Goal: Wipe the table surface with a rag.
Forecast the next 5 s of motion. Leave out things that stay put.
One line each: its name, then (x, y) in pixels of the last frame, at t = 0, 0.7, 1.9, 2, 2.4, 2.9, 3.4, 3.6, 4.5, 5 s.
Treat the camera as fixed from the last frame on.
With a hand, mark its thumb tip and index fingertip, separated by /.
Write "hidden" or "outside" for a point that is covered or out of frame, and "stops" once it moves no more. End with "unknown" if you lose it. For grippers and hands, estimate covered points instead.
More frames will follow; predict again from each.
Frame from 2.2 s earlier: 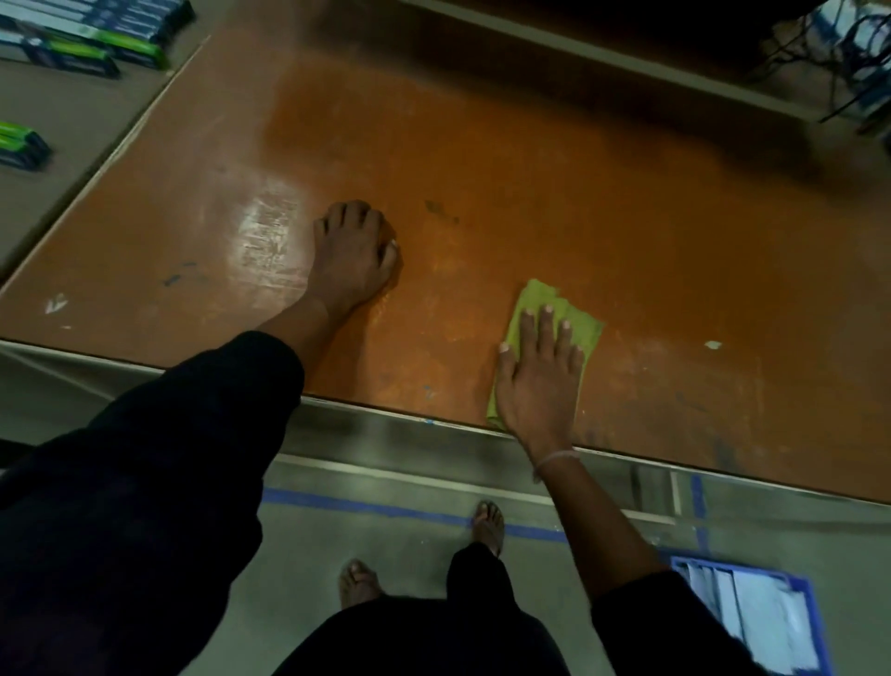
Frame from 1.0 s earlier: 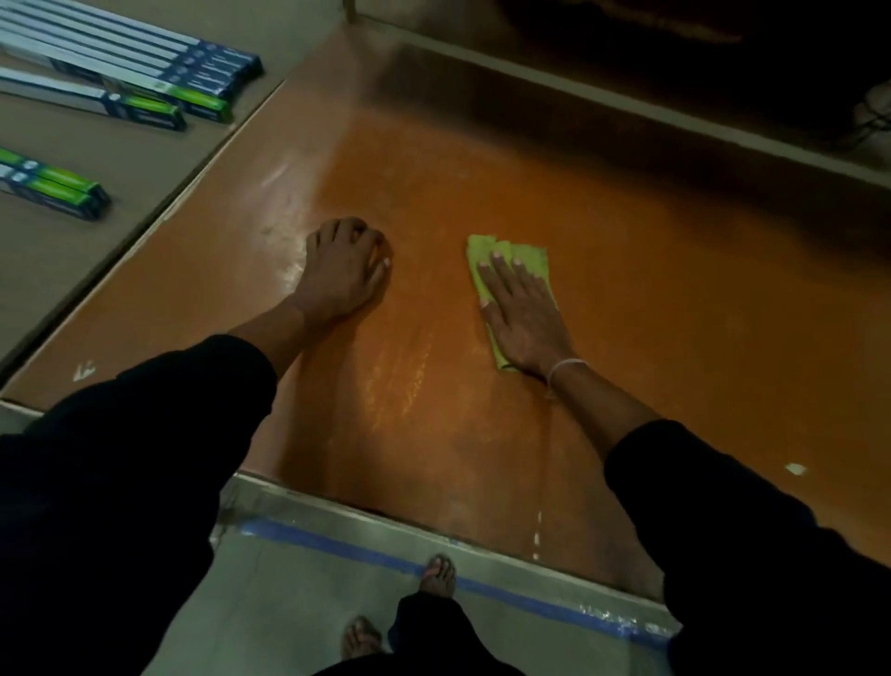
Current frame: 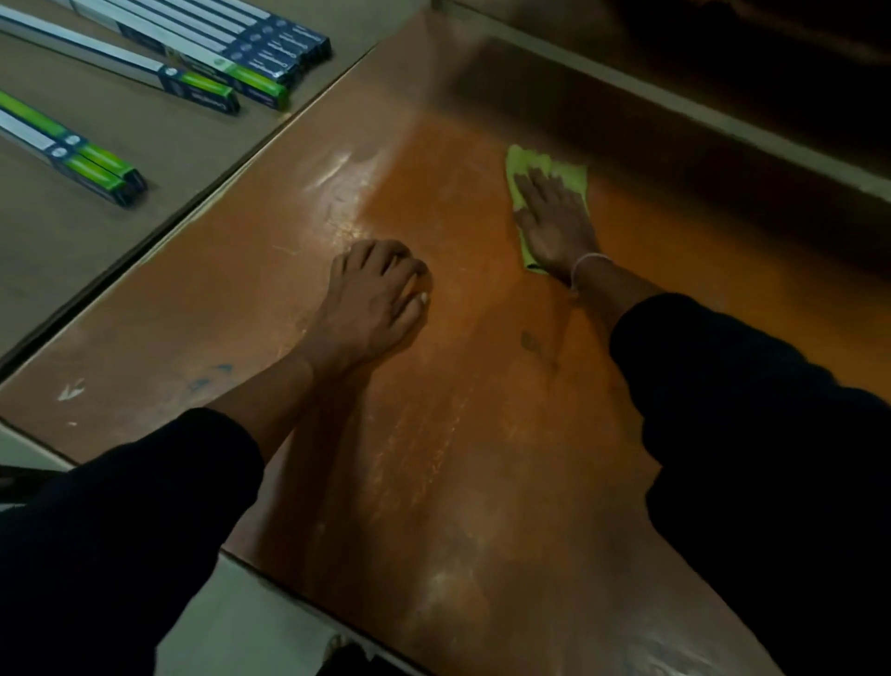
green rag: (547, 202) (535, 269) (348, 476) (367, 493) (371, 481) (416, 375) (425, 291) (393, 251) (385, 112) (373, 120)
left hand: (420, 293)/(416, 267) (418, 297)/(414, 273) (282, 313)/(285, 287) (281, 313)/(285, 288) (277, 316)/(285, 291) (278, 315)/(283, 290) (262, 262)/(264, 235) (267, 246)/(269, 221) (270, 235)/(272, 209) (272, 237)/(273, 212)
right hand: (520, 205)/(523, 176) (504, 273)/(512, 238) (316, 485)/(341, 425) (330, 494)/(354, 435) (337, 476)/(367, 421) (373, 368)/(409, 330) (392, 289)/(415, 254) (360, 252)/(376, 216) (354, 111)/(369, 90) (341, 119)/(350, 94)

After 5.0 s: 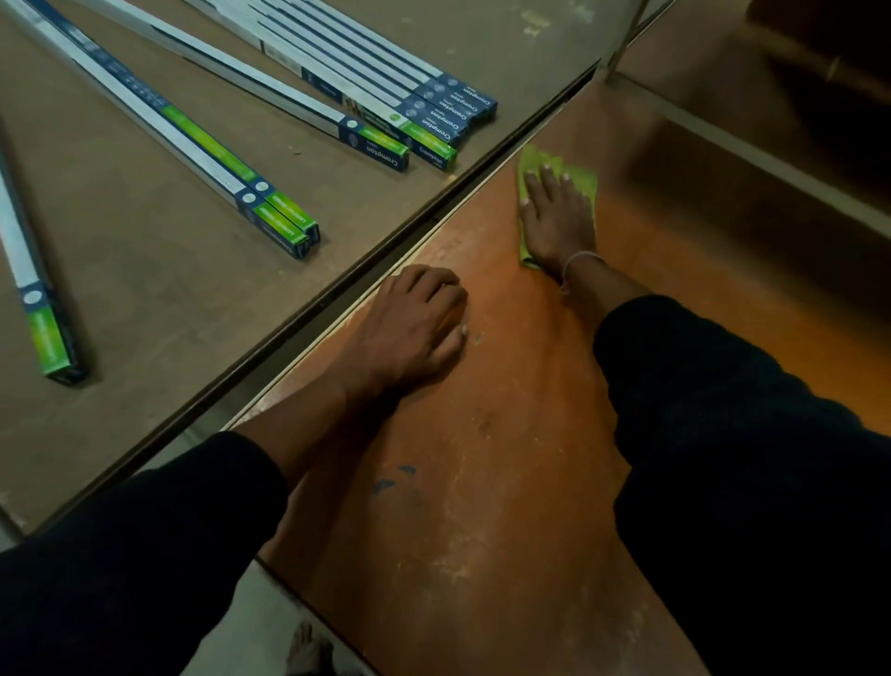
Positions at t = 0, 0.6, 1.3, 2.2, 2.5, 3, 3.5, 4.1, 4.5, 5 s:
green rag: (557, 203) (572, 292) (502, 270) (396, 311) (354, 339) (382, 378) (365, 557) (262, 429) (297, 499) (461, 600)
left hand: (464, 327)/(460, 295) (445, 351)/(444, 319) (369, 429)/(372, 384) (246, 519)/(266, 477) (180, 560)/(217, 515) (146, 540)/(170, 519) (156, 517)/(174, 501) (80, 498)/(95, 464) (129, 489)/(147, 451) (248, 509)/(276, 481)
right hand: (528, 200)/(535, 173) (538, 286)/(551, 252) (467, 268)/(482, 236) (356, 307)/(378, 268) (312, 333)/(338, 292) (336, 370)/(373, 326) (322, 555)/(357, 490) (209, 425)/(250, 371) (242, 494)/(289, 433) (409, 577)/(456, 520)

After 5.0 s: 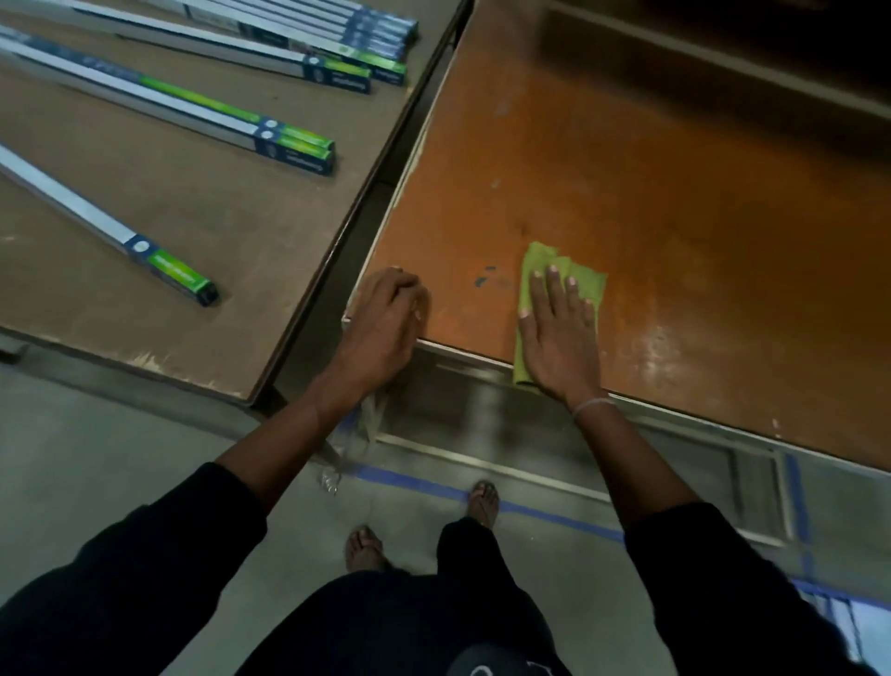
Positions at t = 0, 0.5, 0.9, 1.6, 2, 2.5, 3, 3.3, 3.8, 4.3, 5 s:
green rag: (558, 312) (552, 330) (545, 330) (556, 338) (630, 342) (795, 461) outside outside outside outside outside
left hand: (407, 312)/(415, 294) (546, 325)/(539, 289) (541, 333)/(550, 297) (560, 319)/(561, 303) (648, 314)/(656, 267) (851, 449)/(861, 444) outside outside outside outside outside
right hand: (524, 312)/(535, 277) (594, 336)/(599, 313) (591, 341)/(599, 322) (592, 331)/(600, 321) (684, 308)/(694, 320) (871, 482)/(889, 482) outside outside outside outside outside

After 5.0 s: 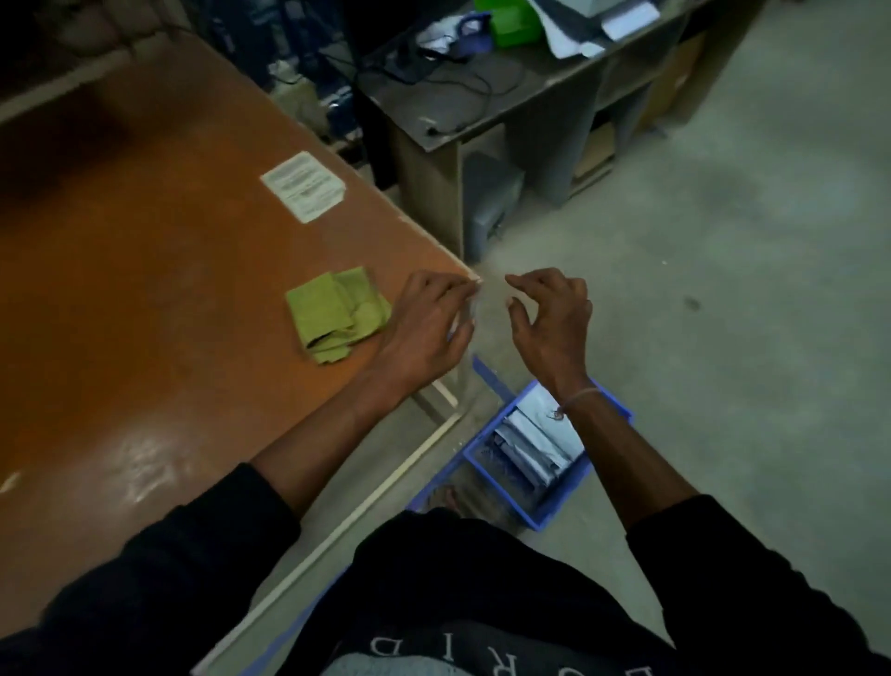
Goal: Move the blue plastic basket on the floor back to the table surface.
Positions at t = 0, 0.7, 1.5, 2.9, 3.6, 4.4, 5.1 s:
blue plastic basket of packages: (543, 446) (543, 446) (549, 436) (630, 408) (709, 430) (703, 514) (278, 560)
left hand: (468, 316)/(469, 287) (553, 404)/(553, 380) (516, 415)/(527, 397) (573, 379)/(575, 341) (595, 400)/(587, 357) (519, 654)/(467, 553) outside
right hand: (516, 302)/(511, 280) (610, 454)/(638, 446) (577, 466)/(594, 454) (713, 428)/(731, 391) outside/(888, 341) outside (385, 407)/(291, 322)

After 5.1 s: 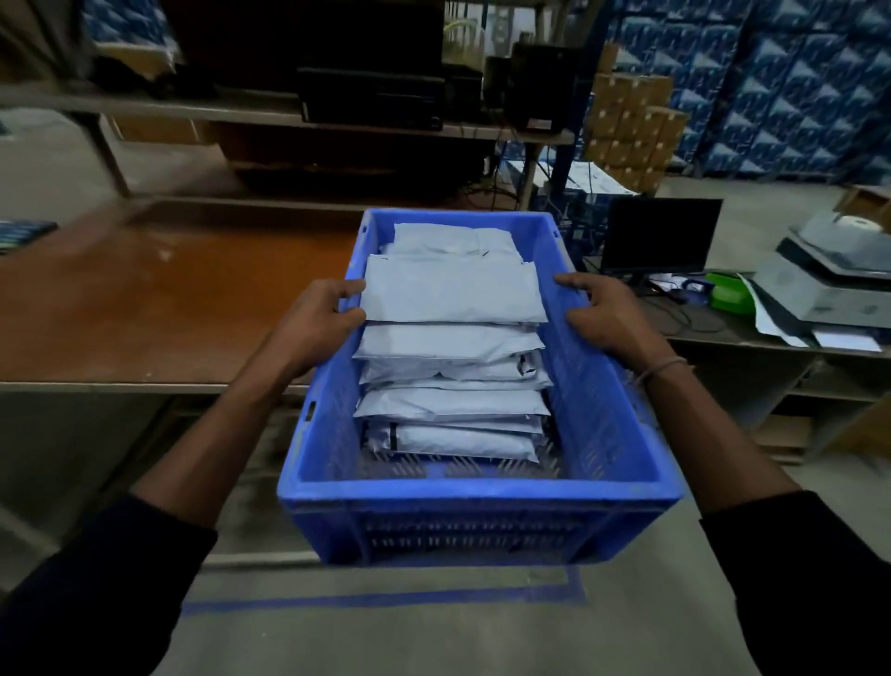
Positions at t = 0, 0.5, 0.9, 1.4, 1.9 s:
blue plastic basket of packages: (471, 374) (402, 312) (392, 292) (387, 282) (389, 278)
left hand: (354, 312)/(358, 283) (313, 266)/(324, 250) (314, 252)/(320, 238) (314, 240)/(315, 228) (318, 241)/(321, 220)
right hand: (571, 317)/(556, 281) (478, 267)/(475, 247) (461, 250)/(458, 232) (444, 244)/(449, 226) (444, 253)/(449, 218)

